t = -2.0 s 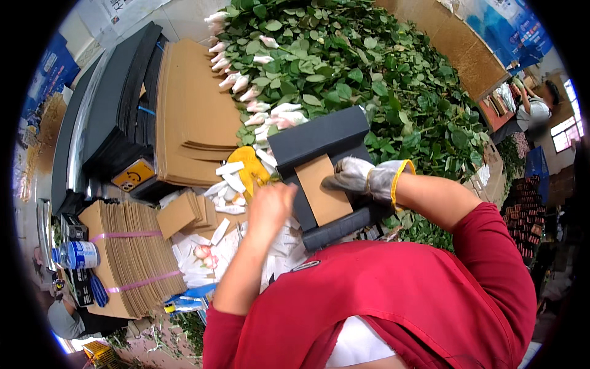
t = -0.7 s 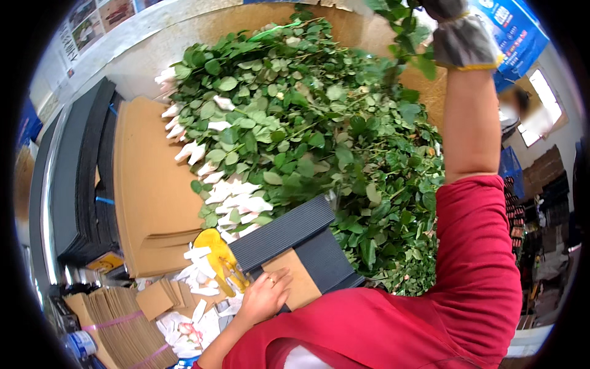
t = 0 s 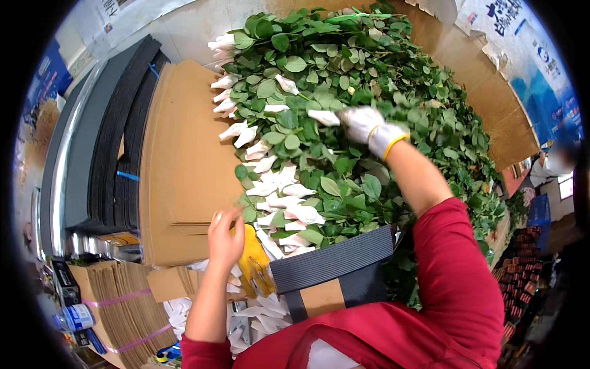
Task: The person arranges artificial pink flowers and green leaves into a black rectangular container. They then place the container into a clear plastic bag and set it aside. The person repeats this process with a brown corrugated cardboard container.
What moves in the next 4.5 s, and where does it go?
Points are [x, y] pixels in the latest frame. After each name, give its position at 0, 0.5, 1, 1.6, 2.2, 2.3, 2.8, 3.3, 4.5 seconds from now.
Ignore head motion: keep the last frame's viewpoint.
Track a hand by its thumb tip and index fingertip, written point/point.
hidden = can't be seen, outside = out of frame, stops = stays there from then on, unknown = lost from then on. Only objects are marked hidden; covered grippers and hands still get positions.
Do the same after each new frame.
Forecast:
first bunch of pink roses: [355, 120] [412, 55] [473, 61] [319, 120] [299, 108] [450, 59] hidden [335, 293] [345, 286]
left hand: [238, 220]/[239, 208] [274, 180]/[264, 156] [240, 176]/[241, 157] [262, 178]/[256, 165] [239, 195]/[196, 157] [260, 290]/[246, 268] [313, 315]/[317, 308] [320, 323]/[323, 297] [301, 318]/[310, 309]
right hand: [354, 128]/[344, 120] [401, 75]/[396, 59] [459, 65]/[454, 35] [317, 132]/[304, 122] [313, 121]/[304, 109] [451, 54]/[445, 43] unknown

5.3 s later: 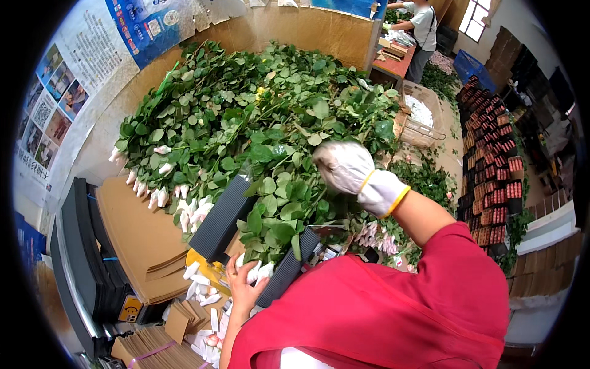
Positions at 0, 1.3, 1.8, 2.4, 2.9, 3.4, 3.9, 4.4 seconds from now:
first bunch of pink roses: [269, 242] [268, 264] [276, 251] [278, 248] [284, 245] [278, 243] [278, 249] [276, 241]
left hand: [267, 280]/[255, 264] [269, 273]/[245, 249] [273, 279]/[261, 258] [276, 279]/[258, 254] [275, 281]/[267, 262] [272, 277]/[253, 254] [267, 286]/[257, 271] [263, 278]/[249, 263]
right hand: [328, 169]/[316, 163] [257, 244]/[252, 238] [233, 162]/[230, 158] [267, 179]/[262, 175] [214, 105]/[209, 104] [241, 164]/[237, 166] [216, 164]/[213, 159] [197, 160]/[196, 154]

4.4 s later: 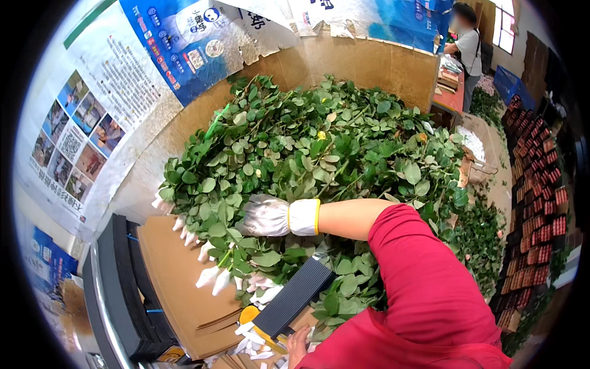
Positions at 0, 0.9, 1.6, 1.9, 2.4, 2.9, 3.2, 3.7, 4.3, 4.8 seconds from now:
first bunch of pink roses: [336, 309] [330, 320] [340, 322] [335, 329] [330, 334] [333, 333] [330, 335] stops
second bunch of pink roses: [230, 254] [226, 111] [317, 309] [319, 316] [306, 319] [307, 317] [307, 319] [305, 320] [304, 323] [304, 326]
left hand: [321, 344]/[308, 330] [318, 344]/[294, 324] [328, 335]/[311, 317] [327, 339]/[314, 326] [295, 347]/[289, 342] [304, 327]/[301, 320] [286, 351]/[281, 343] [322, 355]/[324, 354] [293, 322]/[299, 320] [279, 362]/[273, 360]
right hand: [255, 229]/[252, 223] [373, 66]/[326, 46] [335, 309]/[325, 307] [344, 309]/[323, 305] [341, 313]/[314, 318] [338, 315]/[316, 316] [341, 315]/[317, 321] stops

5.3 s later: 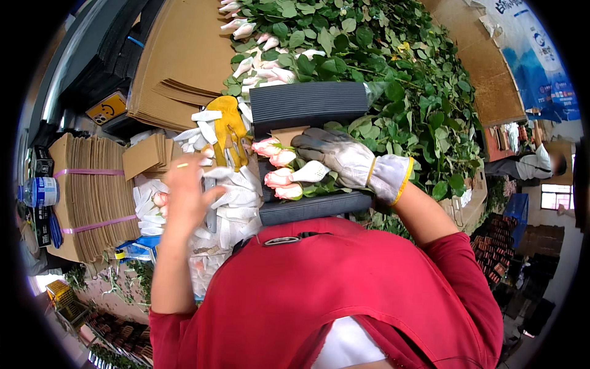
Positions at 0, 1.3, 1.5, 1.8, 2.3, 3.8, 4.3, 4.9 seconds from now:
second bunch of pink roses: [272, 148] [282, 139] [282, 139] [283, 138] [283, 141] [283, 141] [284, 138] [330, 99]
left hand: [217, 175]/[204, 157] [287, 182]/[289, 164] [286, 194]/[289, 173] [282, 198]/[291, 175] [251, 171]/[252, 157] [279, 187]/[288, 159] [285, 184]/[285, 152] [283, 184]/[285, 156]
right hand: [325, 169]/[299, 153] [310, 188]/[316, 185] [315, 174]/[321, 174] [303, 168]/[308, 160] [305, 168]/[305, 156] [305, 166]/[306, 157] [315, 176]/[313, 169] [366, 118]/[363, 109]

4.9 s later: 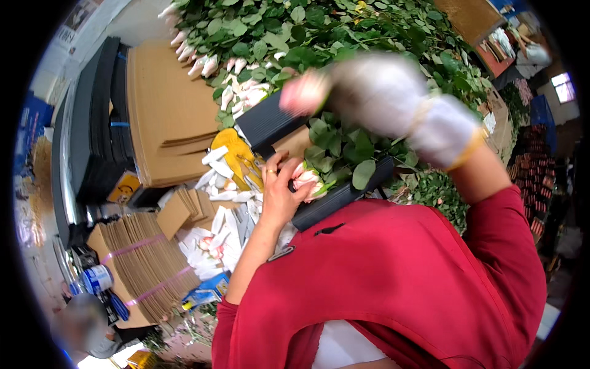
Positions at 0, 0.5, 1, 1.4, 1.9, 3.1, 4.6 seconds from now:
first bunch of pink roses: [321, 177] [317, 177] [331, 171] [321, 170] [313, 174] [316, 180] [305, 177]
second bunch of pink roses: [309, 92] [288, 150] [292, 153] [290, 154] [293, 156] hidden [284, 160]
single pink rose: hidden hidden hidden hidden [249, 77] [283, 144] [273, 149]
left hand: [308, 184]/[299, 159] [310, 186]/[300, 160] [299, 175]/[297, 163] [302, 176]/[293, 152] [305, 176]/[295, 150] [307, 172]/[296, 151] [179, 229]/[155, 196]
right hand: [351, 94]/[345, 87] [310, 147]/[306, 140] [400, 107]/[396, 104] [385, 77]/[379, 66] [400, 26]/[388, 13] [312, 132]/[315, 127] [361, 134]/[324, 118]

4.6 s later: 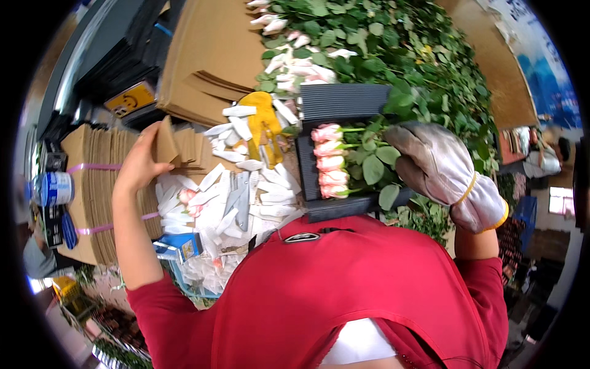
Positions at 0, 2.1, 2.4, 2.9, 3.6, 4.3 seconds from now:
black corrugated wrapper: [343, 125] [334, 140] [348, 142] [341, 153] [349, 152] [346, 153]
heap of white mesh sleeves: [274, 196] [274, 196] [274, 196] [277, 201] [282, 210] [220, 271]
left hand: [169, 168]/[161, 122] [311, 180]/[328, 143] [309, 170]/[319, 162] [338, 180]/[338, 144] [284, 160]/[286, 154] [251, 259]/[237, 250]
right hand: [411, 160]/[393, 132] [346, 196]/[334, 172] [332, 193]/[331, 177] [341, 161]/[347, 140] [325, 172]/[321, 135] [329, 162]/[333, 142]

